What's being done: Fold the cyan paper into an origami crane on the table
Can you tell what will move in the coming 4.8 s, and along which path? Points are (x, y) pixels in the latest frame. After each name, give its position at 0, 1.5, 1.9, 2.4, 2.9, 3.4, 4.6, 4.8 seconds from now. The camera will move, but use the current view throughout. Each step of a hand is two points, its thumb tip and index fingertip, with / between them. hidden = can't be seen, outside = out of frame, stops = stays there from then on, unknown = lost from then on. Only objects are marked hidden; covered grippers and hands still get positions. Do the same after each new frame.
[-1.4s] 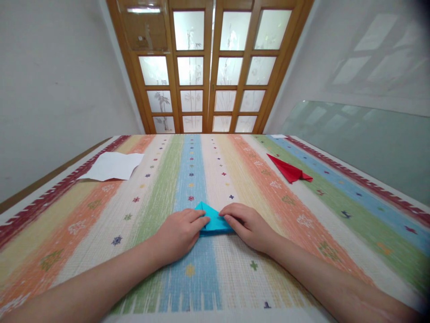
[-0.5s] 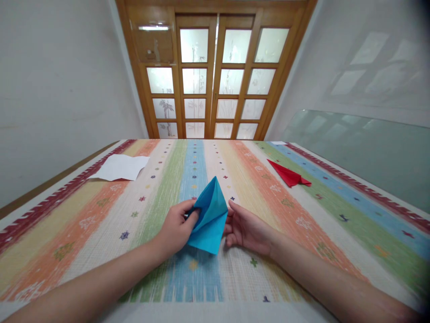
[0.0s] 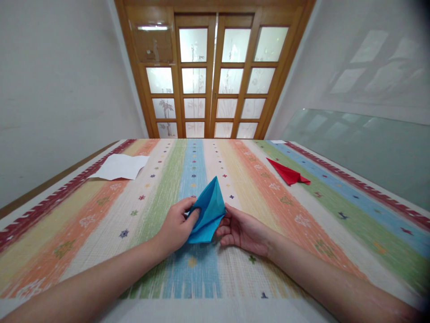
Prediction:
cyan origami paper: (207, 214) (207, 223) (216, 225) (220, 242) (208, 224) (211, 221) (224, 218) (224, 220)
left hand: (200, 209)/(205, 205) (205, 232)/(207, 227) (203, 216)/(205, 223) (209, 219)/(209, 209) (197, 207)/(199, 199) (199, 212)/(206, 208) (197, 208)/(205, 207) (202, 219)/(211, 217)
right hand: (224, 204)/(215, 218) (221, 208)/(212, 218) (224, 204)/(220, 210) (219, 213)/(220, 220) (223, 218)/(218, 198) (226, 211)/(222, 198) (230, 205)/(232, 189) (230, 205)/(230, 189)

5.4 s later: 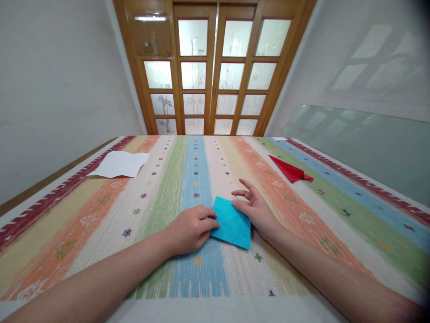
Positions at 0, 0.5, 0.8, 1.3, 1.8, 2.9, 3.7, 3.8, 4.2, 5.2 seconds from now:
cyan origami paper: (231, 223) (229, 223) (227, 218) (229, 216) (229, 215) (234, 227) (228, 229) (230, 232) (228, 233) (230, 230)
left hand: (209, 230)/(222, 228) (212, 230)/(219, 227) (218, 235)/(218, 229) (218, 232)/(219, 226) (217, 233)/(222, 227) (220, 244)/(231, 232) (223, 247)/(231, 246) (221, 239)/(229, 236) (218, 238)/(229, 225) (216, 228)/(225, 221)
right hand: (233, 203)/(239, 181) (236, 207)/(223, 183) (232, 201)/(219, 184) (249, 215)/(238, 203) (249, 225)/(238, 225) (241, 233)/(245, 229) (241, 247)/(235, 234) (241, 248)/(237, 239) (240, 241)/(229, 238) (241, 242)/(231, 244)

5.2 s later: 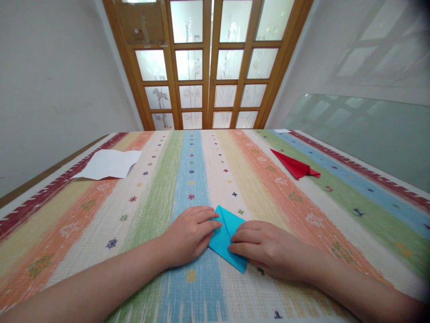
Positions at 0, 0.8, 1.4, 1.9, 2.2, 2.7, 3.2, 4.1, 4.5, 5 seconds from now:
cyan origami paper: (228, 238) (233, 236) (232, 237) (232, 233) (229, 239) (229, 250) (229, 251) (226, 249) (226, 248) (229, 252)
left hand: (212, 236)/(223, 227) (217, 252)/(226, 235) (216, 243)/(213, 243) (214, 241)/(208, 242) (212, 238)/(222, 230) (222, 264)/(225, 240) (222, 260)/(224, 253) (215, 293)/(210, 291) (215, 320)/(204, 313) (219, 260)/(227, 247)
right hand: (241, 253)/(229, 254) (246, 232)/(236, 236) (253, 274)/(231, 236) (250, 238)/(236, 239) (249, 233)/(239, 239) (245, 245)/(238, 246) (235, 236)/(238, 240) (234, 238)/(240, 238) stops

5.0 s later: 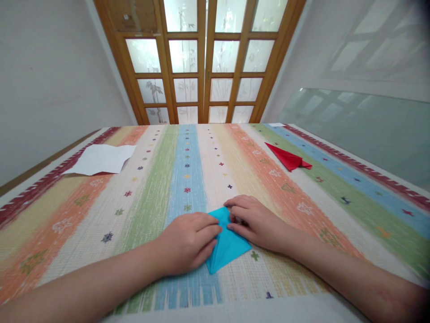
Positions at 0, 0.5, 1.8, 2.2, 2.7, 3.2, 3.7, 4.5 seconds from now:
cyan origami paper: (224, 240) (223, 238) (219, 236) (205, 219) (209, 224) (209, 232) (208, 229) (208, 221)
left hand: (215, 247)/(223, 235) (214, 242)/(219, 221) (215, 224)/(221, 218) (200, 201)/(206, 199) (203, 202)/(204, 200) (205, 214)/(207, 206) (205, 206)/(203, 209) (200, 195)/(191, 206)
right hand: (230, 226)/(233, 225) (230, 227)/(224, 205) (228, 216)/(218, 199) (208, 202)/(208, 198) (215, 206)/(212, 210) (211, 201)/(211, 205) (208, 207)/(217, 212) (213, 198)/(222, 205)

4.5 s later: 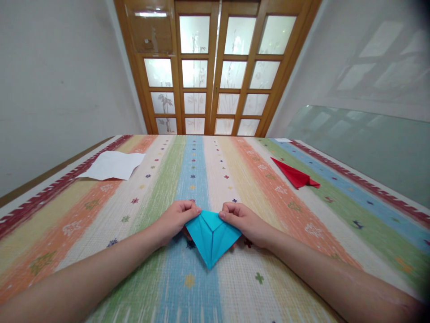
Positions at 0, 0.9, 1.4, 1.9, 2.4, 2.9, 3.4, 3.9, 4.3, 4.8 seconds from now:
cyan origami paper: (212, 236) (216, 228) (214, 223) (211, 215) (208, 225) (208, 234) (211, 238) (210, 234) (212, 232) (207, 230)
left hand: (205, 209)/(196, 218) (201, 206)/(193, 210) (205, 216)/(205, 204) (203, 211)/(199, 204) (207, 215)/(201, 210) (206, 215)/(201, 211) (206, 219)/(201, 219) (203, 216)/(199, 219) (201, 218)/(208, 208) (205, 221)/(206, 199)
right hand: (218, 213)/(227, 220) (224, 206)/(230, 212) (224, 201)/(227, 211) (224, 208)/(223, 194) (217, 219)/(220, 214) (217, 226)/(222, 223) (218, 225)/(220, 221) (220, 218)/(217, 214) (221, 213)/(216, 208) (220, 219)/(215, 212)

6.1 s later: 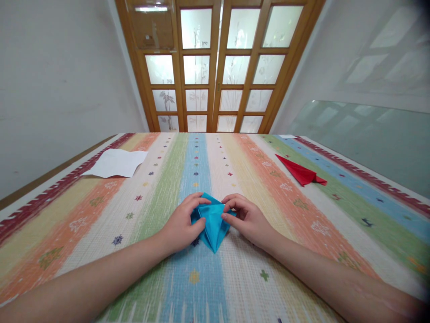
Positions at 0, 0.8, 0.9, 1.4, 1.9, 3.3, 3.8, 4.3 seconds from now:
cyan origami paper: (213, 223) (215, 221) (214, 219) (213, 212) (213, 215) (218, 228) stops
left hand: (204, 220)/(211, 204) (200, 222)/(211, 217) (202, 221)/(208, 220) (200, 206)/(201, 207) (200, 205)/(200, 205) (195, 212)/(207, 206) (204, 213)/(210, 208) (207, 218)/(204, 202)
right hand: (222, 215)/(225, 215) (224, 214)/(223, 207) (224, 213)/(223, 206) (226, 209)/(222, 197) (223, 214)/(226, 209) stops

